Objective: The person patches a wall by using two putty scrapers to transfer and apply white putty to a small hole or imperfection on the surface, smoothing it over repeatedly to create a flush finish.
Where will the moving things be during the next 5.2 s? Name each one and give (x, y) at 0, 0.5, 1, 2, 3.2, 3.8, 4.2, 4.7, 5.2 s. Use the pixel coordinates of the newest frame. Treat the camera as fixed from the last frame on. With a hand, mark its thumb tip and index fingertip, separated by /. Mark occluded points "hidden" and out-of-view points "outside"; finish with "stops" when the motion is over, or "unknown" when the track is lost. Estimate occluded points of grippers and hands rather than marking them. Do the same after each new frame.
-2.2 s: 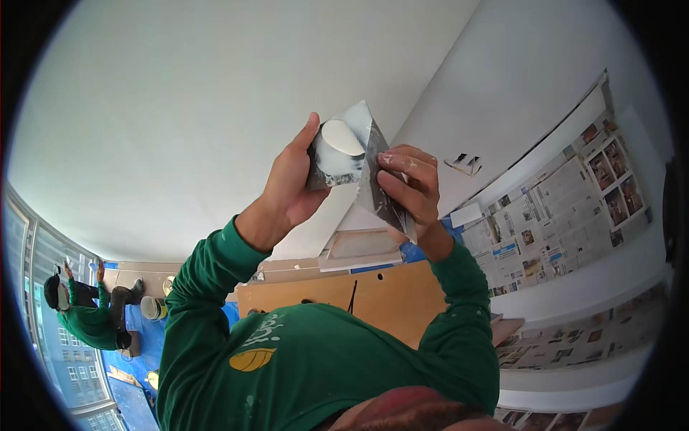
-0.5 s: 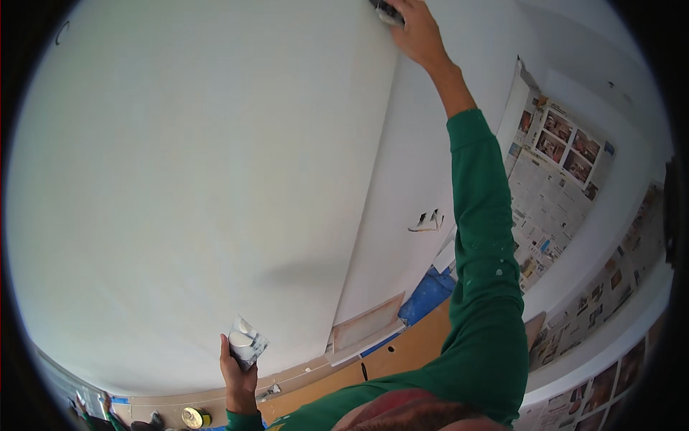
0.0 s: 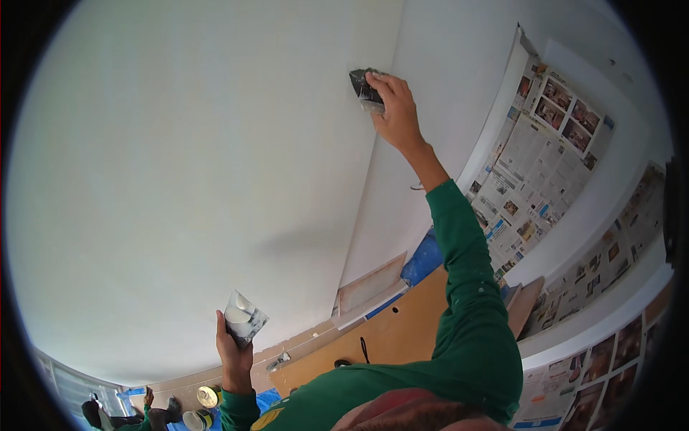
small metal putty scraper: (243, 319) (246, 283) (261, 279) (241, 278) (262, 310) (259, 311) (237, 296) (254, 316) (265, 339)
wide metal putty scraper: (367, 88) (358, 160) (321, 257) (329, 269) (327, 255) (279, 253) (276, 302) outside outside
left hand: (218, 311)/(235, 304) (213, 275)/(236, 262) (214, 276)/(250, 265) (197, 281)/(227, 275) (215, 302)/(254, 298) (208, 308)/(240, 290) (258, 349)/(230, 295) (254, 327)/(250, 310) (251, 344)/(262, 350)
right hand: (380, 106)/(369, 75) (362, 175)/(359, 156) (328, 276)/(316, 250) (351, 262)/(342, 265) (341, 267)/(338, 247) (308, 254)/(281, 261) (293, 276)/(286, 283) outside unknown

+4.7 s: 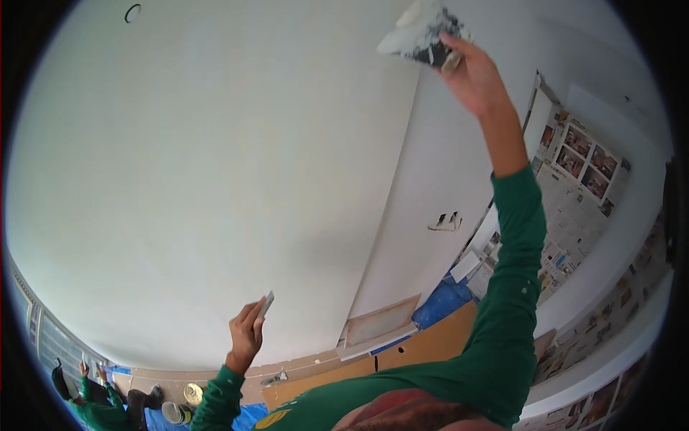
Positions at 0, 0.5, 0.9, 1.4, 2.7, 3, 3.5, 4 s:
small metal putty scraper: (266, 305) (269, 333) (265, 333) (263, 330) (301, 276) (295, 260) (320, 235) (262, 316)
wide metal putty scraper: (426, 34) outside outside (409, 21) (328, 293) (369, 234) (368, 202) hidden
left hand: (264, 314)/(264, 300) (255, 334)/(263, 344) (252, 334)/(260, 342) (248, 329)/(255, 340) (272, 251)/(309, 255) (247, 247)/(281, 242) (321, 270)/(320, 238) (257, 325)/(257, 311)
right hand: (445, 30)/(429, 24) outside outside (416, 34)/(408, 13) (335, 305)/(324, 287) (372, 241)/(364, 219) (394, 191)/(382, 189) outside

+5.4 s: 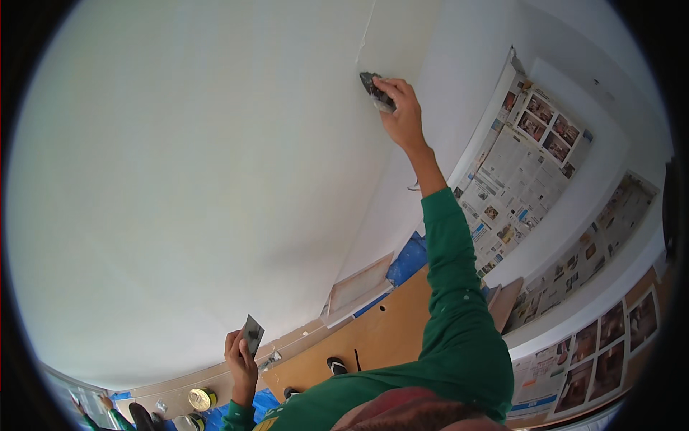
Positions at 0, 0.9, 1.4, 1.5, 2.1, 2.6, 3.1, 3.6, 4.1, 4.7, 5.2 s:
small metal putty scraper: (252, 334) (303, 264) (286, 240) (293, 243) (285, 261) (246, 331) (240, 323) (235, 326) (241, 320) (293, 283) (244, 301)
wide metal putty scraper: (377, 92) (357, 279) (381, 204) (371, 218) outside outside outside (358, 50) (329, 149) (339, 238) outside
left hand: (243, 339)/(247, 329) (269, 241)/(306, 244) (238, 249)/(264, 224) (281, 283)/(272, 225) (290, 286)/(283, 263) (244, 341)/(238, 329) (234, 331)/(232, 319) (228, 334)/(230, 321) (217, 321)/(233, 315) (244, 250)/(286, 245) (204, 296)/(229, 280)
right hand: (387, 106)/(376, 80) (353, 290)/(346, 271) (388, 220)/(381, 196) (391, 210)/(377, 201) outside outside outside (374, 66)/(359, 37) (339, 157)/(329, 137) (356, 254)/(334, 243) outside

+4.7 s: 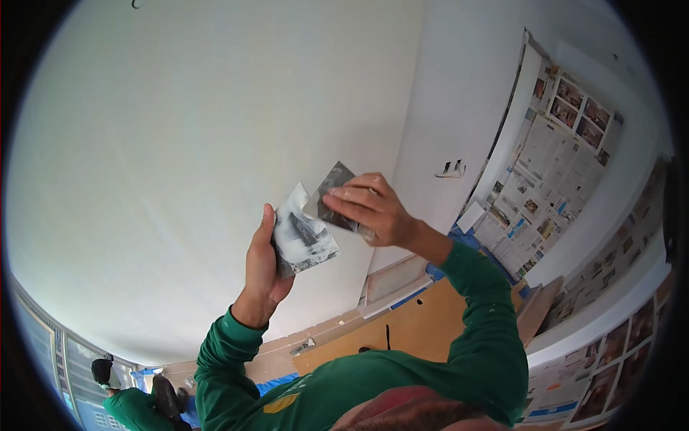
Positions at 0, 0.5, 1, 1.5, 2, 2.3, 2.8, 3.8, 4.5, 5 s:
small metal putty scraper: (300, 234) (267, 255) (255, 322) (252, 305) (260, 285) (261, 237) (281, 206) (255, 305) (243, 303) (240, 305)
wide metal putty scraper: (336, 198) outside outside (378, 16) (363, 124) (350, 181) (328, 220) hidden (361, 2) (341, 108)
left hand: (264, 205)/(297, 205) (235, 248)/(257, 238) (235, 326)/(243, 315) (230, 301)/(242, 292) (233, 278)/(251, 269) (224, 259)/(245, 240) (295, 249)/(285, 212) (251, 311)/(249, 303) (237, 307)/(239, 297) (234, 309)/(238, 298)
right hand: (353, 214)/(329, 200) outside outside (395, 30)/(380, 3) (374, 137)/(360, 113) (357, 179)/(347, 170) (340, 191)/(325, 198) outside (368, 11)/outside (352, 120)/(337, 96)

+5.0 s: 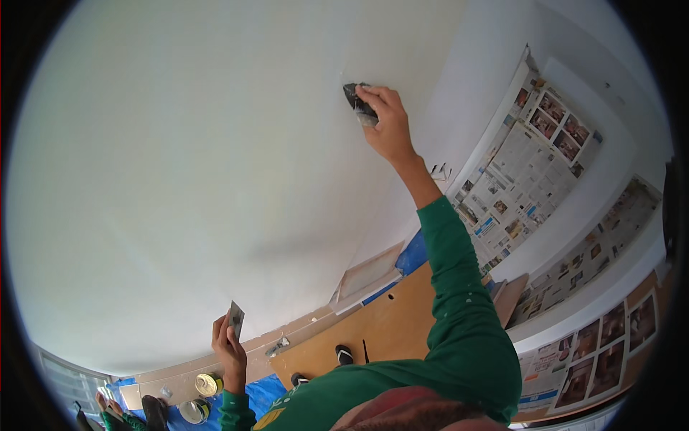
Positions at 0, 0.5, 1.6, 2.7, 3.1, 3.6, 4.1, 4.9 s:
small metal putty scraper: (235, 320) (260, 296) (213, 345) (248, 349) (208, 336) (204, 325) (248, 276) (252, 325)
wide metal putty scraper: (361, 103) (331, 193) (280, 342) (261, 279) (247, 361) (281, 270) (312, 246) hidden
left hand: (229, 326)/(230, 312) (220, 291)/(255, 276) (177, 357)/(196, 329) (219, 351)/(235, 365) (192, 335)/(225, 316) (189, 364)/(183, 313) (265, 305)/(249, 280) (248, 330)/(243, 321)
right hand: (369, 118)/(360, 91) (335, 205)/(323, 185) (267, 353)/(276, 360) (278, 277)/(270, 258) (283, 350)/(263, 392) (305, 243)/(282, 246) (331, 214)/(316, 221) unknown

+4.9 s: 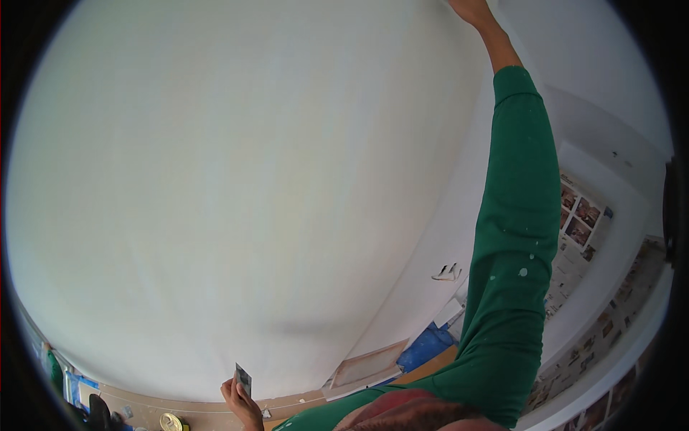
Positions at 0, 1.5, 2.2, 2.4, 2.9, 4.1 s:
small metal putty scraper: (243, 380) (226, 375) (257, 329) (272, 351) (234, 409) (249, 399)
wide metal putty scraper: hidden (358, 190) (292, 379) (317, 295) (434, 2) (317, 337)
left hand: (238, 383)/(235, 375) (218, 378)/(222, 369) (231, 328)/(269, 326) (227, 331)/(261, 318) (205, 413)/(213, 398) (218, 396)/(236, 385)
right hand: outside (369, 204)/(359, 177) (310, 392)/(286, 398) (334, 309)/(309, 310) (448, 11)/outside (326, 343)/(311, 333)

